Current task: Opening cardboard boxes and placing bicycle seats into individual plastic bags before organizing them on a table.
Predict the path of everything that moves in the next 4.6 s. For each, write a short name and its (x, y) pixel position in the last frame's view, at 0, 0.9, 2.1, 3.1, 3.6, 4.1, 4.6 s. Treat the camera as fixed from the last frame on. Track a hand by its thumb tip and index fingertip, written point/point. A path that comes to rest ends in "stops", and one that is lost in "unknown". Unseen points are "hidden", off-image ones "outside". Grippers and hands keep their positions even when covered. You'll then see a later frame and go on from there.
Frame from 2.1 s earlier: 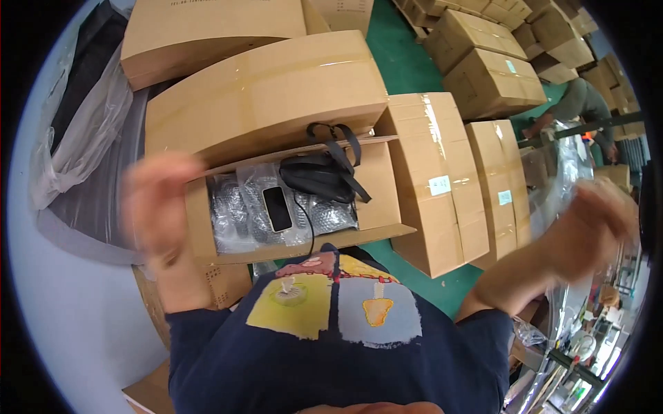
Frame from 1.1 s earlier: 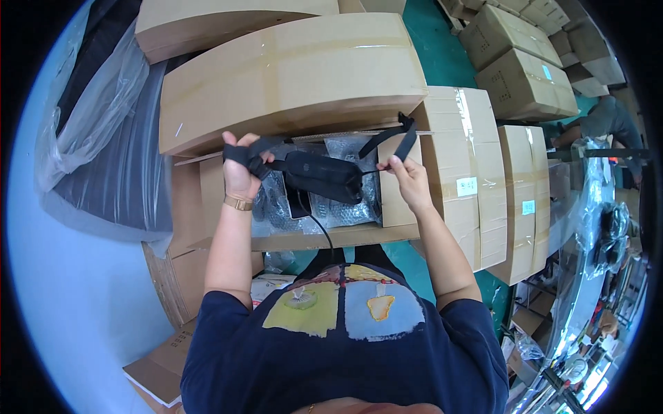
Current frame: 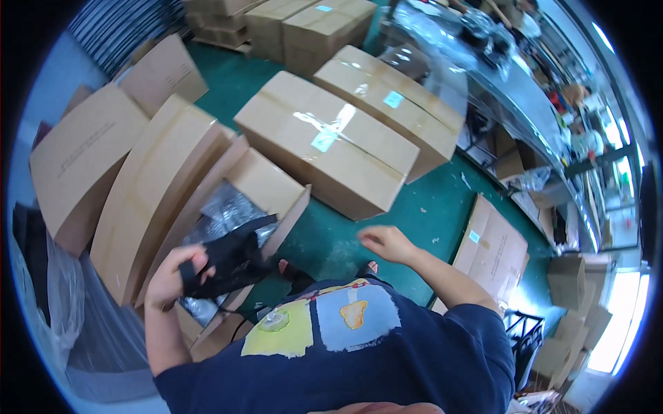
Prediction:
black waist pouch with strap: (230, 261) hidden (555, 218) (502, 124) (505, 132) (512, 138) (518, 152)
left hand: (207, 256)/(207, 272) (284, 263)/(275, 272) (440, 154)/(443, 181) (503, 121)/(501, 124) (503, 122)/(500, 125) (520, 136)/(509, 131) (494, 141)/(491, 145)
right hand: (364, 245)/(361, 240) (417, 335)/(416, 333) (564, 222)/(556, 229) (519, 136)/(515, 134) (506, 140)/(504, 134) (508, 147)/(504, 139) (513, 156)/(505, 152)

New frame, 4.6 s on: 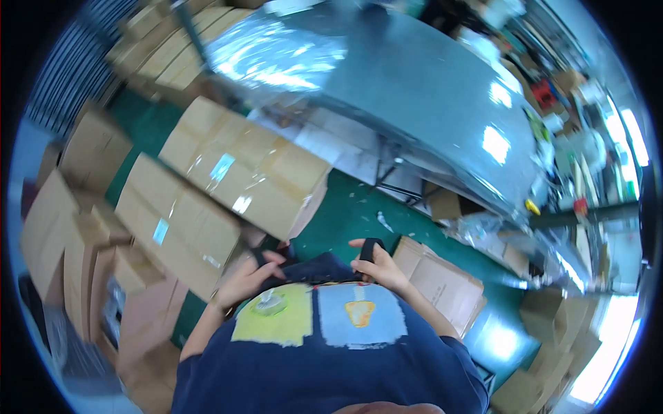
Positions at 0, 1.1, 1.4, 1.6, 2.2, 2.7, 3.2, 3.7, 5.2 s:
black waist pouch with strap: (365, 255) (278, 265) (250, 262) (244, 247) (240, 222) hidden hidden hidden hidden
yellow utility knife: (532, 207) (532, 207) (532, 207) (532, 207) (532, 207) (532, 207) (527, 209) (506, 219) (317, 223)
left hand: (274, 265)/(282, 264) (237, 239)/(256, 253) (218, 244)/(236, 257) (214, 225)/(230, 236) (221, 174)/(216, 194) (288, 229)/(289, 220) (389, 263)/(393, 253) (321, 261)/(317, 262) (290, 267)/(289, 267)
right hand: (352, 263)/(352, 247) (305, 284)/(309, 271) (288, 275)/(290, 260) (276, 265)/(283, 253) (270, 244)/(264, 235) (489, 204)/(496, 200) (516, 201)/(522, 205) (504, 219)/(505, 216) (322, 239)/(326, 235)

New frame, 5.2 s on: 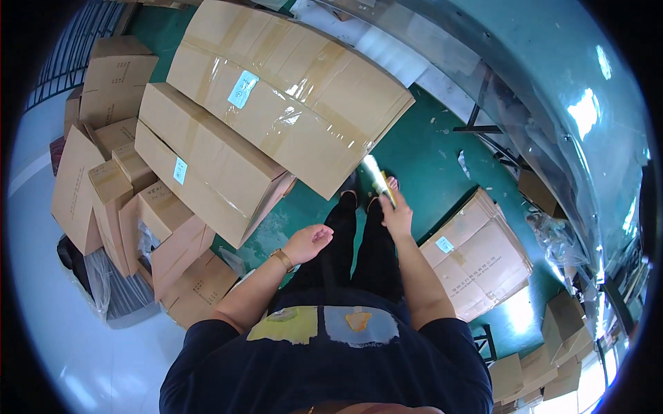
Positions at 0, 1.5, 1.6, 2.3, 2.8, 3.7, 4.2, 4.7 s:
yellow utility knife: (381, 184) (174, 30) (174, 33) (190, 7) (180, 27) (185, 11) (174, 38) (176, 47)
cardboard box of black seats: (285, 93) (278, 58) (272, 58) (263, 59) (264, 59) (263, 58) (272, 59) (279, 64)
left hand: (333, 237)/(333, 233) (193, 53)/(184, 53) (190, 54)/(182, 53) (189, 56)/(180, 55) (189, 56)/(182, 55) (188, 57)/(181, 55) (186, 50)/(187, 51) (182, 47)/(190, 52)
right hand: (384, 200)/(391, 192) (192, 12)/(189, 11) (187, 15)/(186, 15) outside (193, 9)/(191, 13) outside (192, 28)/(193, 23) (199, 34)/(198, 30)

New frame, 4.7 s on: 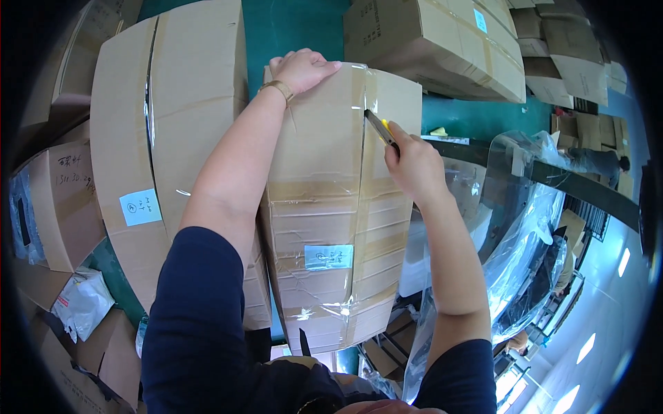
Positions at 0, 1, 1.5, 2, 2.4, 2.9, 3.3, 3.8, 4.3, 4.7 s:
yellow utility knife: (385, 130) (358, 297) (365, 288) (358, 290) (361, 275) (356, 337) (359, 265) (347, 312) (343, 362) (334, 363)
cardboard box of black seats: (342, 207) (338, 226) (340, 230) (334, 235) (324, 230) (318, 228) (332, 238) (343, 238) (343, 233) (336, 234)
left hand: (343, 65)/(324, 67) (336, 36)/(328, 46) (376, 86)/(339, 46) (367, 78)/(329, 42) (356, 65)/(314, 31) (342, 50)/(327, 25) (354, 105)/(362, 80) (344, 109)/(357, 96) (346, 124)/(343, 117) (345, 188)/(356, 170)
right hand: (395, 149)/(395, 128) (365, 317)/(368, 296) (360, 305)/(375, 282) (355, 305)/(365, 284) (357, 289)/(369, 270) (356, 350)/(364, 333) (354, 279)/(367, 258) (345, 326)/(354, 310) (339, 370)/(348, 359) (327, 373)/(336, 362)

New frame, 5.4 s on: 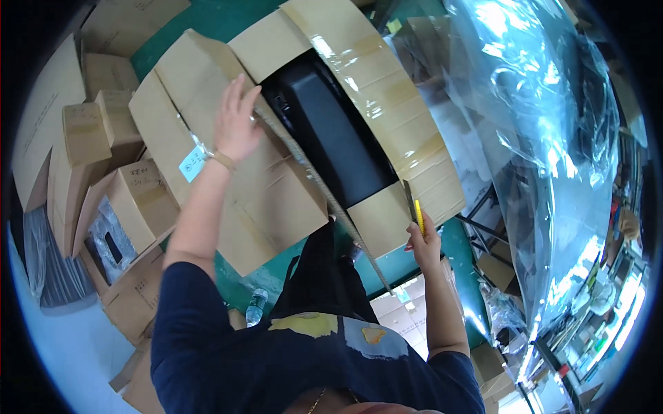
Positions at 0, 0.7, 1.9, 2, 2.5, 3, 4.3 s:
yellow utility knife: (416, 211) (418, 198) (374, 149) (399, 140) (319, 168) (371, 176) (544, 332)
cardboard box of black seats: (337, 135) (358, 122) stops
light blue paper label: (340, 123) (342, 122) (339, 129) (297, 124) (305, 127) (196, 169) (504, 305)
left hand: (257, 122)/(258, 92) (342, 131)/(331, 119) (338, 121)/(339, 126) (286, 114)/(294, 114) (297, 120)/(302, 124) (192, 163)/(197, 162) (509, 299)/(511, 295)
right hand: (412, 226)/(417, 212) (415, 207)/(425, 194) (401, 160)/(390, 141) (419, 159)/(414, 138) (334, 187)/(332, 161) (373, 193)/(376, 180) (532, 326)/(537, 329)

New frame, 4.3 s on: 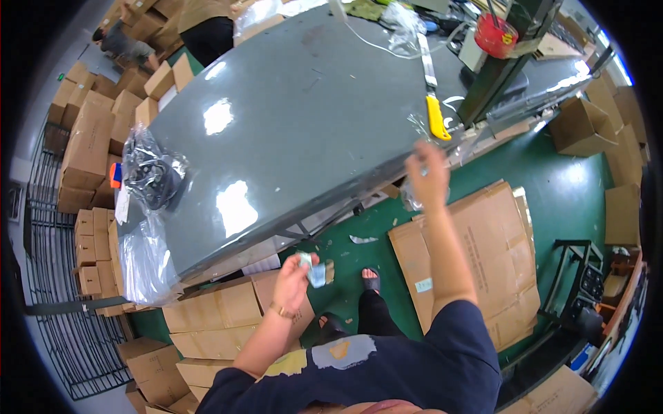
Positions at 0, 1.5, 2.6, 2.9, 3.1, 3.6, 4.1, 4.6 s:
cardboard box of black seats: (228, 316) (228, 316) (227, 309) (232, 323) (230, 323) (221, 329) stops
sealed cardboard box with blue label: (205, 375) (205, 375) (205, 375) (205, 375) (205, 375) (238, 381) (240, 376) (250, 379)
left hand: (306, 265)/(306, 257) (310, 357)/(311, 355) (239, 325)/(242, 330) (264, 384)/(265, 387) (266, 384)/(276, 382) (289, 402)/(294, 408) (280, 398)/(291, 399) (291, 411)/(302, 411)
right hand: (411, 161)/(420, 144) (363, 247)/(362, 241) (233, 270)/(239, 269) (238, 277)/(247, 273) (242, 280)/(247, 272) (254, 397)/(246, 391) (249, 349)/(251, 339) (275, 372)/(263, 360)

